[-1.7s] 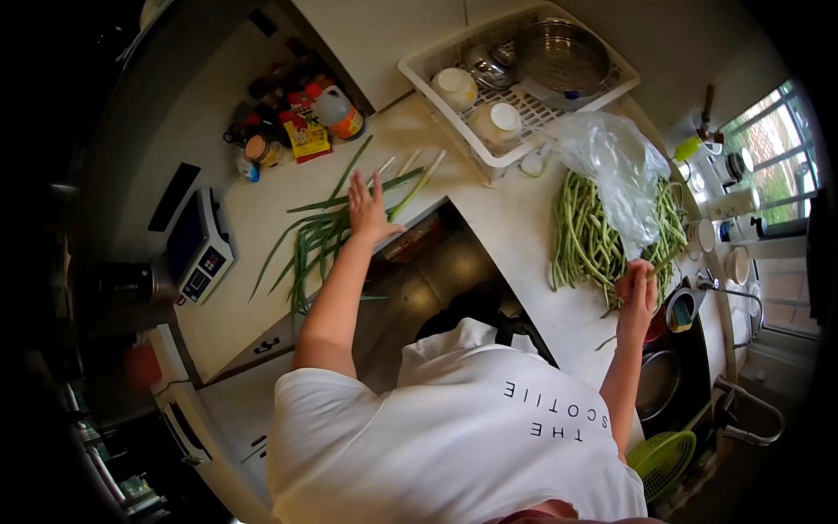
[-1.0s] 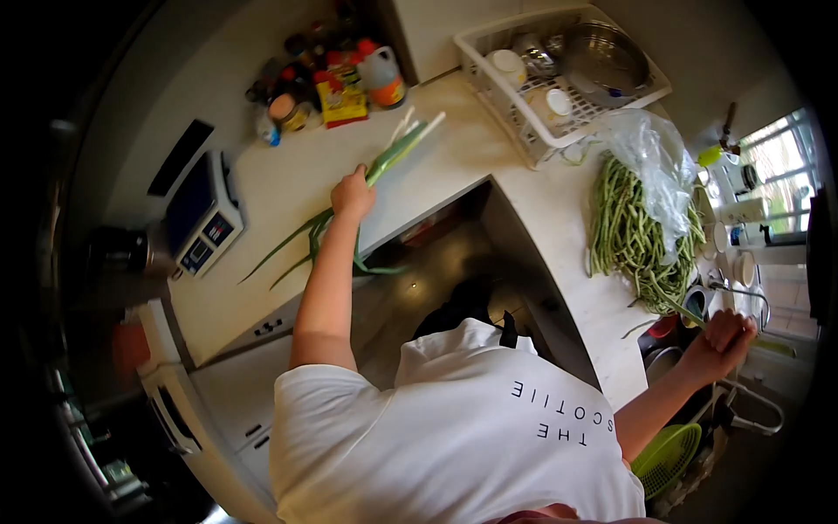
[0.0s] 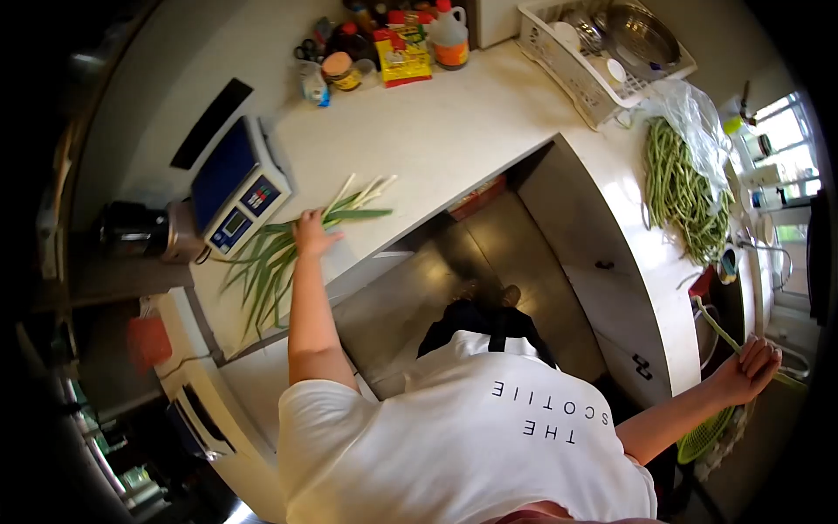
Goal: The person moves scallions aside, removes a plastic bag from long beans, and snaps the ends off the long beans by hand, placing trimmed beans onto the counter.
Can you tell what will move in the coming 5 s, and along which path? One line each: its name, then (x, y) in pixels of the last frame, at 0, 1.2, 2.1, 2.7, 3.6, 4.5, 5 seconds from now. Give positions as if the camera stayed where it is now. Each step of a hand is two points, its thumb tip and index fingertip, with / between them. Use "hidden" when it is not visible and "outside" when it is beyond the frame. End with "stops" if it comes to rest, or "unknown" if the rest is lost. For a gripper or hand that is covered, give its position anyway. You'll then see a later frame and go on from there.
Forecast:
bunch of scallions: (296, 236) (741, 204) stops
clear plastic bag: (691, 128) (703, 116) (707, 79) (732, 102) stops
small bunch of long beans: hidden (702, 180) (695, 99) (772, 123) (764, 181) (754, 227) (782, 192)
left hand: (338, 235)/(321, 210) (716, 153)/(713, 136) (710, 67)/(703, 56) unknown
right hand: (776, 364)/(772, 357) (737, 163)/(731, 150) (758, 199)/(757, 193) unknown

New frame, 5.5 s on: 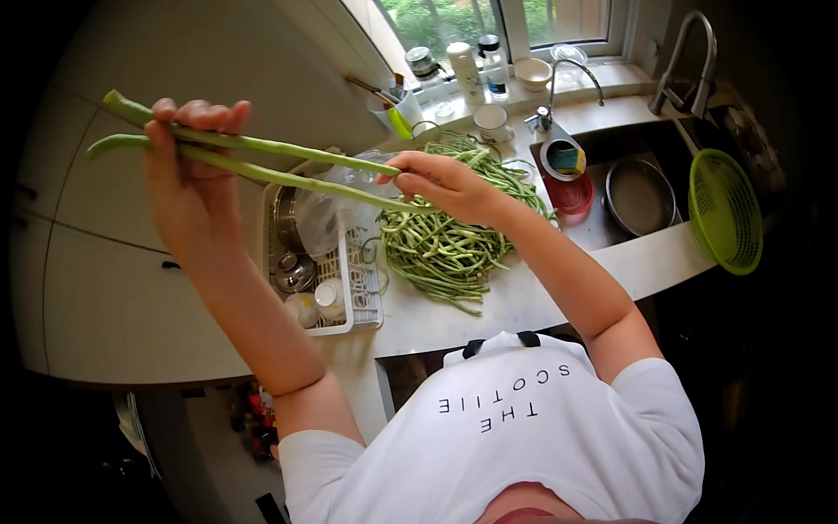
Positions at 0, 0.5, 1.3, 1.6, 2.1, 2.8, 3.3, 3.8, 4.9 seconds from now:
small bunch of long beans: (262, 157) (191, 236) (225, 352) (247, 353) (292, 348) (360, 318) (378, 269) (327, 287) (331, 300)
left hand: (149, 134)/(175, 117) (59, 257)/(63, 264) (105, 361)/(98, 356) (124, 362)/(117, 356) (218, 337)/(223, 321) (335, 277)/(350, 261) (366, 235)/(378, 222) (272, 265)/(282, 258) (280, 283)/(287, 273)
right hand: (396, 184)/(377, 180) (399, 209)/(395, 215) (451, 285)/(454, 281) (464, 300)/(459, 296) (468, 272)/(461, 268) (437, 190)/(433, 189) (442, 245)/(440, 260) (454, 251)/(452, 255) (465, 270)/(462, 266)

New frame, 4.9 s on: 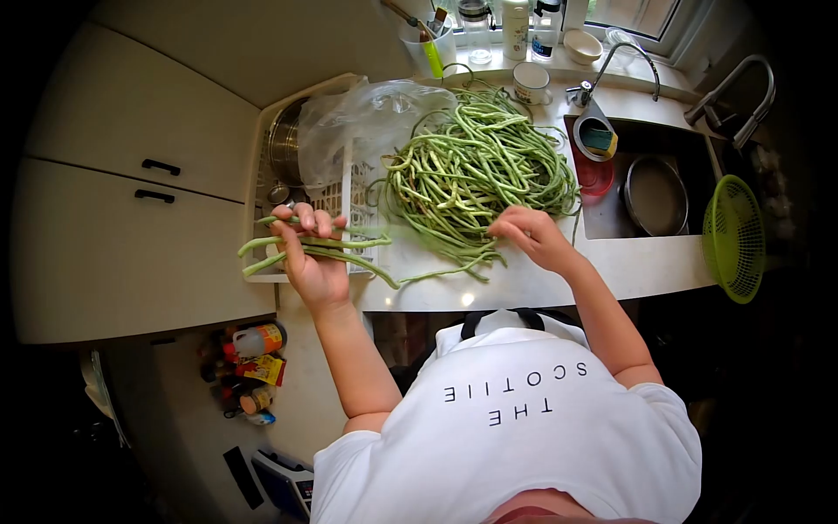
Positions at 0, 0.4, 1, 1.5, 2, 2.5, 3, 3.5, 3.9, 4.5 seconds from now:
small bunch of long beans: (343, 252) (367, 260) (422, 213) (438, 211) (440, 210) (445, 227) (334, 226) (278, 242) (300, 244) (299, 256)
left hand: (279, 224)/(290, 211) (316, 214)/(334, 196) (430, 169)/(444, 158) (456, 162)/(473, 150) (467, 187)/(476, 180) (481, 210)/(475, 211) (245, 193)/(271, 169) (163, 238)/(162, 227) (179, 239)/(185, 247) (157, 272)/(167, 281)
right hand: (499, 235)/(495, 230) (498, 185)/(507, 182) (528, 201)/(496, 178) (515, 191)/(499, 188) (472, 212)/(479, 217) (493, 170)/(495, 162) (475, 190)/(468, 179) (505, 208)/(498, 213) (516, 229)/(515, 219) (535, 210)/(530, 203)

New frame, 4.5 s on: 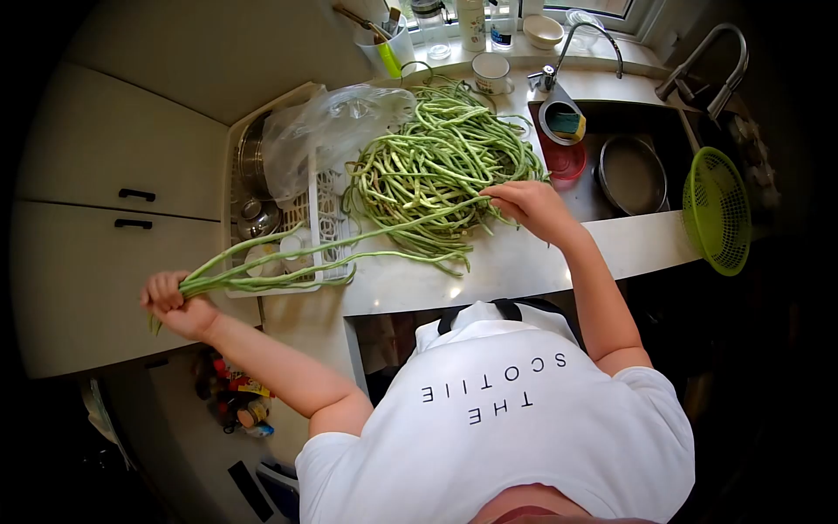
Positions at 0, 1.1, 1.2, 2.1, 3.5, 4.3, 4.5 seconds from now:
small bunch of long beans: (262, 271) (303, 270) (313, 272) (368, 237) (232, 289) (241, 277) (244, 273)
left hand: (139, 298)/(149, 305) (227, 250)/(238, 239) (248, 241)/(257, 223) (342, 181)/(359, 159) (133, 319)/(138, 312) (139, 321)/(144, 311) (141, 312)/(146, 305)
right hand: (495, 202)/(490, 195) (451, 184)/(454, 177) (445, 181)/(451, 180) (445, 257)/(450, 247) (477, 161)/(468, 160) (498, 194)/(489, 193) (505, 194)/(497, 196)

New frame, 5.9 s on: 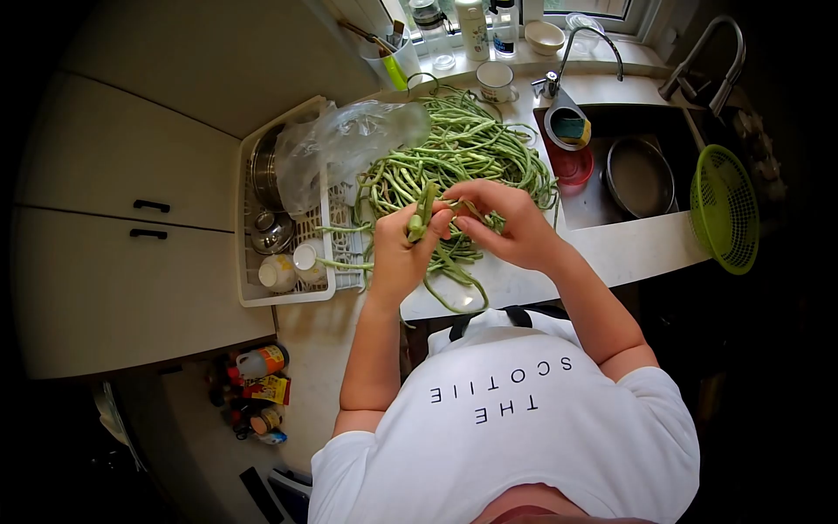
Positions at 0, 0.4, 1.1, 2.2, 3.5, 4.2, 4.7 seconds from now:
small bunch of long beans: (426, 240) (434, 242) (301, 280) (275, 334) (322, 246) (318, 256) (255, 356)
left hand: (450, 212)/(449, 211) (456, 219)/(448, 220) (213, 268)/(232, 249) (203, 347)/(225, 341) (320, 210)/(336, 205) (278, 225)/(310, 214) (180, 356)/(199, 358)
right hand: (464, 217)/(452, 198) (467, 222)/(463, 214) (601, 180)/(596, 181) (391, 257)/(378, 244) (429, 229)/(426, 219) (427, 259)/(422, 258) (442, 251)/(428, 240)

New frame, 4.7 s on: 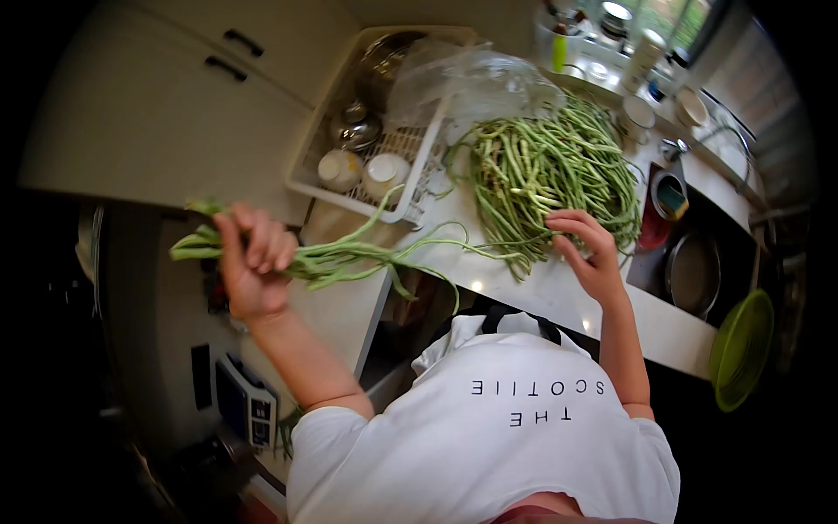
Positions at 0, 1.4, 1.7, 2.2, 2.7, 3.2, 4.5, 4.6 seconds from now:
small bunch of long beans: (327, 259) (321, 287) (319, 291) (326, 291) stops
single long bean: hidden (492, 244) (492, 244) (503, 246) (521, 207) (520, 198) (448, 207) (460, 218)
left hand: (216, 215)/(243, 228) (366, 246)/(330, 228) (345, 264)/(336, 251) (425, 261)/(425, 255) (503, 181)/(518, 185) (487, 157)/(503, 169) (465, 198)/(472, 200) (474, 213)/(474, 213)
right hand: (555, 245)/(549, 227) (532, 253)/(526, 248) (538, 251)/(532, 245) (534, 251)/(527, 238) (553, 229)/(537, 233) (576, 242)/(554, 249) (621, 257)/(617, 255) (601, 251)/(598, 248)

